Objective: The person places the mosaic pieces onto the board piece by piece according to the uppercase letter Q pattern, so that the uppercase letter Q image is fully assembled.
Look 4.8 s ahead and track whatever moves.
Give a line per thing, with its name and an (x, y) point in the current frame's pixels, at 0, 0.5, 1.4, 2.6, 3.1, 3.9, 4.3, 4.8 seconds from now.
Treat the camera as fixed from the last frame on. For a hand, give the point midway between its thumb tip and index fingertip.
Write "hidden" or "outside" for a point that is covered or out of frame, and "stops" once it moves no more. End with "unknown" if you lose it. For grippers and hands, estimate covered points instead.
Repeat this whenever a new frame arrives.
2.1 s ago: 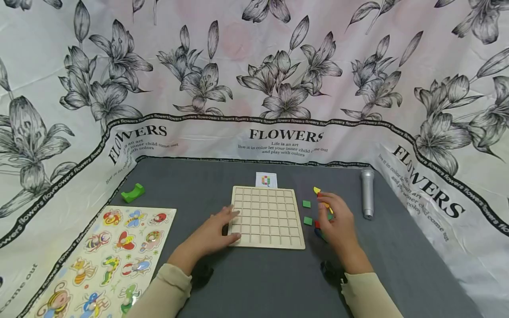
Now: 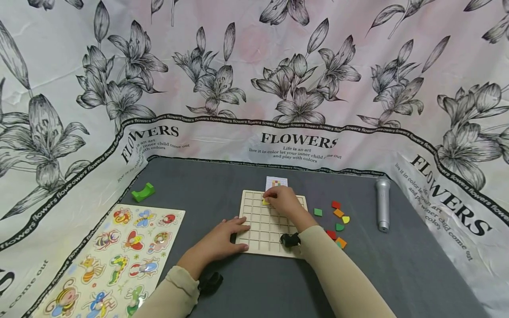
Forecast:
red square tile: (336, 205) (336, 205) (334, 205) (275, 202) stops
yellow quarter-circle tile: (346, 219) (346, 219) (346, 219) (346, 219) (346, 219) (344, 219) (343, 219) (311, 205)
right hand: (268, 198) (267, 202) (336, 196) (278, 199) (276, 202) unknown

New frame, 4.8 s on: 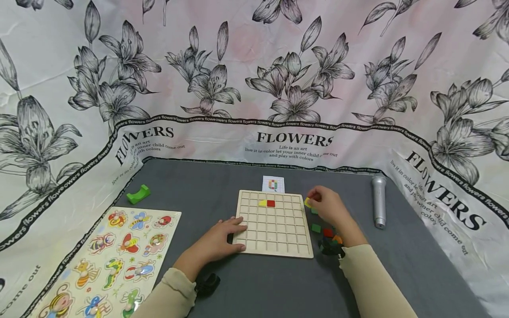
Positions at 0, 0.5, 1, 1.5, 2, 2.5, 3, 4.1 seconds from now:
yellow quarter-circle tile: (308, 203) (280, 202) stops
green square tile: (314, 211) (314, 211) (314, 211) (314, 211) (314, 211) (315, 210) (286, 205) (280, 211)
right hand: (311, 200) (284, 199) (282, 202) (321, 196) (332, 208) (318, 210) (292, 203) (300, 204)

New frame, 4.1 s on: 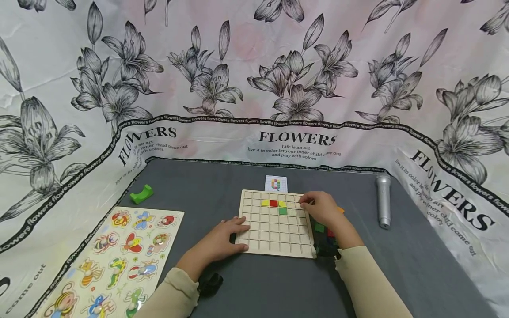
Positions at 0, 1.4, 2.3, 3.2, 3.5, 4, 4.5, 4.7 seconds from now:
green square tile: (320, 228) (283, 217) stops
orange square tile: (340, 209) (340, 209) hidden (336, 208) (296, 202) (265, 207) stops
right hand: (303, 204) (288, 214) (314, 203) (339, 207) (301, 200) (270, 205) (269, 208) (274, 204)

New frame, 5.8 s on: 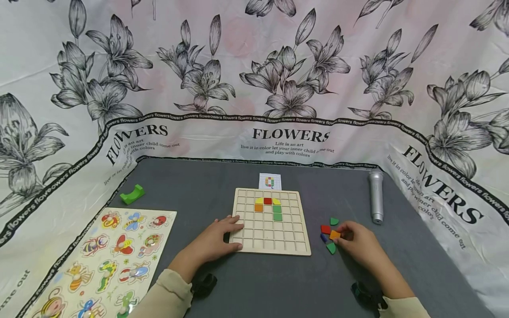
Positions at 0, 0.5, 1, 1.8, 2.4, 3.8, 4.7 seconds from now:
orange square tile: (335, 235) (284, 214) (259, 212) stops
green quarter-circle tile: (334, 221) (334, 221) (334, 221) (334, 221) (334, 220) (260, 222) (257, 224)
right hand: (338, 235) (291, 212) (264, 210) (269, 209) (331, 220) (264, 219) (259, 223)

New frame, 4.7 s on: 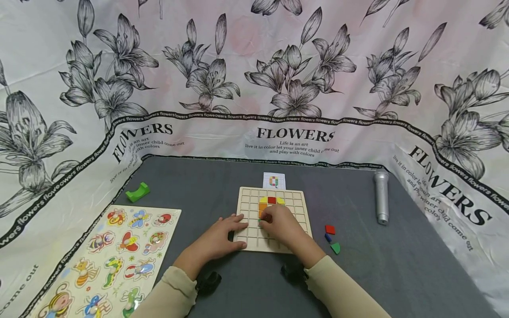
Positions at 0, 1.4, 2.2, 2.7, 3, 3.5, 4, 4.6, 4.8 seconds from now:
red square tile: (330, 230) (330, 229) (274, 220) (272, 223) stops
green quarter-circle tile: (336, 247) (336, 247) (336, 247) (336, 247) (336, 247) (336, 246) (340, 245) (284, 223) (281, 223)
right hand: (263, 222) (331, 228) (278, 218) (276, 222) (295, 212) (338, 244) (341, 245) (289, 219) (286, 221)

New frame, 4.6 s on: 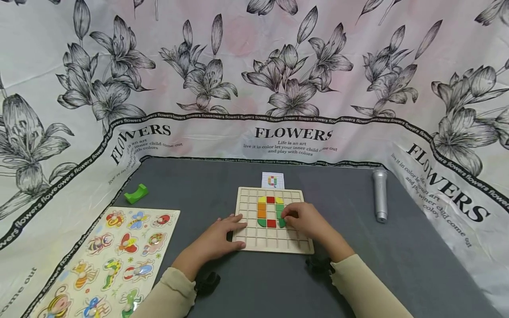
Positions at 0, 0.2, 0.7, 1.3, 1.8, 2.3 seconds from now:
small dark blue tile: hidden hidden hidden (326, 235) (302, 227) (282, 230)
right hand: (288, 219) (285, 220) (289, 215) (330, 235) (307, 230) (286, 231)

